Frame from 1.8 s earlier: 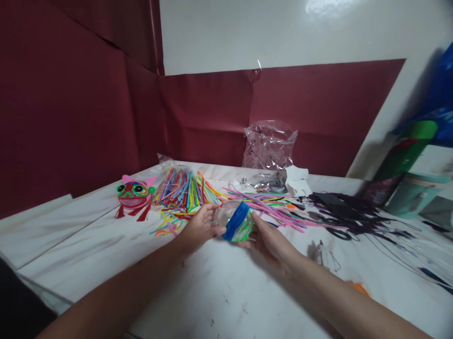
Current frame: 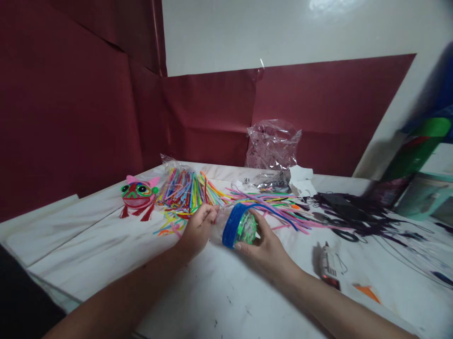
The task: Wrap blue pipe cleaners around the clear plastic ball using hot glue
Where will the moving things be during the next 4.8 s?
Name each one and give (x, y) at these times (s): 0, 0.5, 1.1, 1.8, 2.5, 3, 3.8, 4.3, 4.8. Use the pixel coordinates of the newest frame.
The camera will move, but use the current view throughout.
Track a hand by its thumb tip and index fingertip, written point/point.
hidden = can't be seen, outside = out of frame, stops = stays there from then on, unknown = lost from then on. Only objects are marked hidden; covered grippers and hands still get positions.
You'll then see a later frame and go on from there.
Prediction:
clear plastic ball with blue band: (235, 226) (239, 231) (238, 237) (234, 240) (237, 238) (234, 239) (232, 233) (229, 229) (231, 229)
blue pipe cleaner: (259, 205) (270, 215) (265, 213) (260, 214) (261, 212) (263, 213) (283, 221) (277, 219) (277, 231)
left hand: (218, 210)/(216, 219) (223, 221)/(225, 219) (223, 229)/(229, 230) (211, 210)/(214, 215) (224, 231)/(227, 233) (198, 202)/(201, 210) (231, 242)/(227, 212) (228, 238)/(223, 208) (228, 245)/(225, 209)
right hand: (235, 243)/(247, 210) (236, 245)/(246, 215) (236, 251)/(243, 217) (234, 256)/(239, 221) (234, 253)/(242, 218) (234, 253)/(242, 219) (234, 257)/(239, 218) (251, 233)/(247, 224) (251, 226)/(250, 229)

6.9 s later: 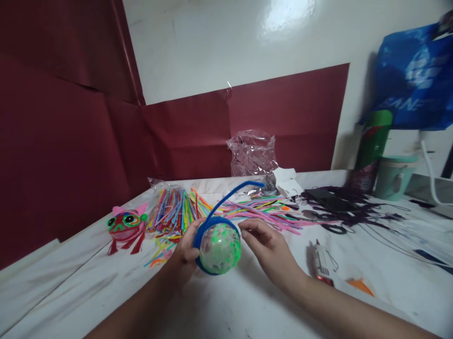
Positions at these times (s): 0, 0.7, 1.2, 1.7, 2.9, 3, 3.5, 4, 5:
clear plastic ball with blue band: (218, 246) (218, 241) (209, 237) (220, 240) (232, 256) stops
blue pipe cleaner: (225, 198) (275, 254) (201, 194) (267, 246) (284, 273) (284, 268) (272, 249) (259, 233) (266, 247)
white hot glue gun: (326, 273) (326, 273) (326, 273) (336, 251) (342, 259) stops
left hand: (196, 254)/(209, 222) (216, 263)/(204, 222) (187, 236)/(203, 234) (217, 260)/(208, 219) (228, 284)/(228, 239) (228, 283)/(228, 237) (230, 278)/(226, 234) (235, 275)/(227, 233) (231, 281)/(230, 236)
right hand: (242, 231)/(238, 229) (251, 213)/(247, 208) unknown

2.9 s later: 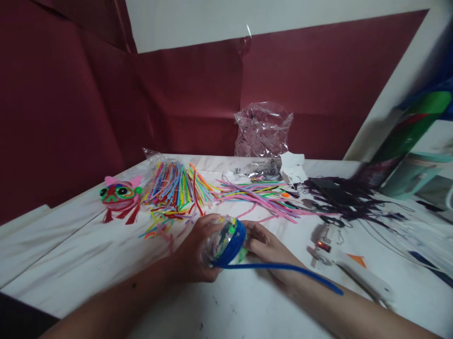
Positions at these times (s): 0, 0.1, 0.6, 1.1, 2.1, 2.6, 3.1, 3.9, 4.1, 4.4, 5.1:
blue pipe cleaner: (277, 266) (278, 261) (269, 242) (257, 223) (262, 239) (259, 234) (253, 232) (260, 235) (259, 235) (257, 238) (267, 248)
left hand: (218, 266)/(224, 227) (219, 265)/(224, 225) (221, 261)/(222, 221) (227, 260)/(223, 219) (221, 264)/(226, 223) (227, 262)/(227, 225) (224, 261)/(225, 222) (228, 264)/(227, 225) (227, 264)/(227, 225) (226, 267)/(227, 227) (225, 271)/(227, 229)
right hand: (243, 244)/(236, 228) (243, 242)/(236, 229) (232, 250)/(232, 224) (230, 251)/(231, 228) (236, 245)/(236, 231) (236, 245)/(236, 235) (232, 250)/(234, 232) (238, 249)/(238, 233) stops

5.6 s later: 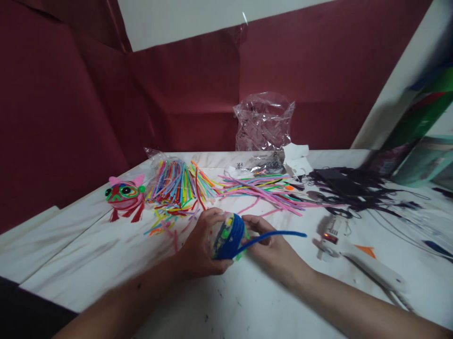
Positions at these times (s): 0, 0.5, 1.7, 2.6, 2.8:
blue pipe cleaner: (267, 234) (260, 219) (264, 232) (270, 269) (265, 242)
left hand: (228, 262)/(227, 220) (224, 258)/(217, 214) (222, 256)/(220, 216) (222, 266)/(223, 225) (223, 262)/(218, 215)
right hand: (240, 239)/(241, 221) (242, 249)/(237, 246) (245, 246)/(240, 247) (252, 236)/(242, 238) (255, 230)/(250, 234)

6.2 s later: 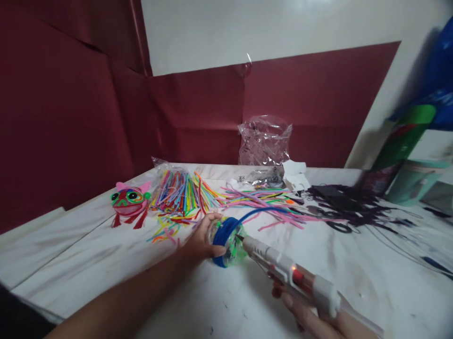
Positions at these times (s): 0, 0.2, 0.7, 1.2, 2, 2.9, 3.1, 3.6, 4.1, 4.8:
blue pipe cleaner: (255, 211) (255, 212) (261, 217) (262, 217) stops
white hot glue gun: (294, 275) (293, 276) (290, 281) (288, 284) (290, 285) (292, 286) (295, 283) (295, 284) (295, 285) (294, 287)
left hand: (224, 253)/(221, 220) (228, 253)/(222, 221) (231, 255)/(225, 221) stops
right hand: (286, 298)/(274, 283) (283, 299)/(276, 298) (282, 309)/(278, 299) (283, 302)/(281, 305) (281, 299)/(283, 312) (283, 299)/(283, 312) (283, 299)/(283, 312) (283, 298)/(283, 312) (284, 298)/(281, 309) (285, 299)/(287, 315)

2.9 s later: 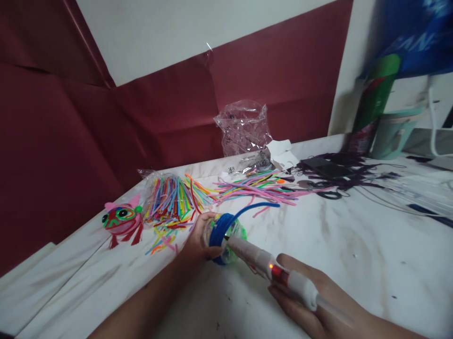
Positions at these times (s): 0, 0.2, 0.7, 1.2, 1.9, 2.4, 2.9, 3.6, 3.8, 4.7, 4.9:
clear plastic ball with blue band: (225, 238) (225, 238) (225, 238) (225, 238) (225, 238) (216, 230) (214, 226) (215, 233) (215, 235) (216, 238) (215, 239)
blue pipe cleaner: (248, 207) (248, 206) (249, 207) (250, 208) (250, 208) (226, 192) (242, 211) (229, 237) (224, 231) stops
white hot glue gun: (274, 270) (276, 268) (276, 268) (276, 269) (276, 271) (303, 235) (346, 241) stops
left hand: (223, 252)/(216, 218) (223, 251)/(216, 217) (225, 252)/(217, 218) (224, 252)/(216, 218) (224, 253)/(217, 218) (213, 237)/(205, 212) (218, 242)/(207, 212) (222, 251)/(211, 216) (223, 252)/(212, 217) (223, 246)/(212, 219) (223, 246)/(212, 219)
right hand: (271, 284)/(273, 296) (270, 284)/(273, 297) (270, 284)/(273, 296) (271, 283)/(271, 294) (273, 283)/(277, 299) (315, 251)/(311, 250) unknown

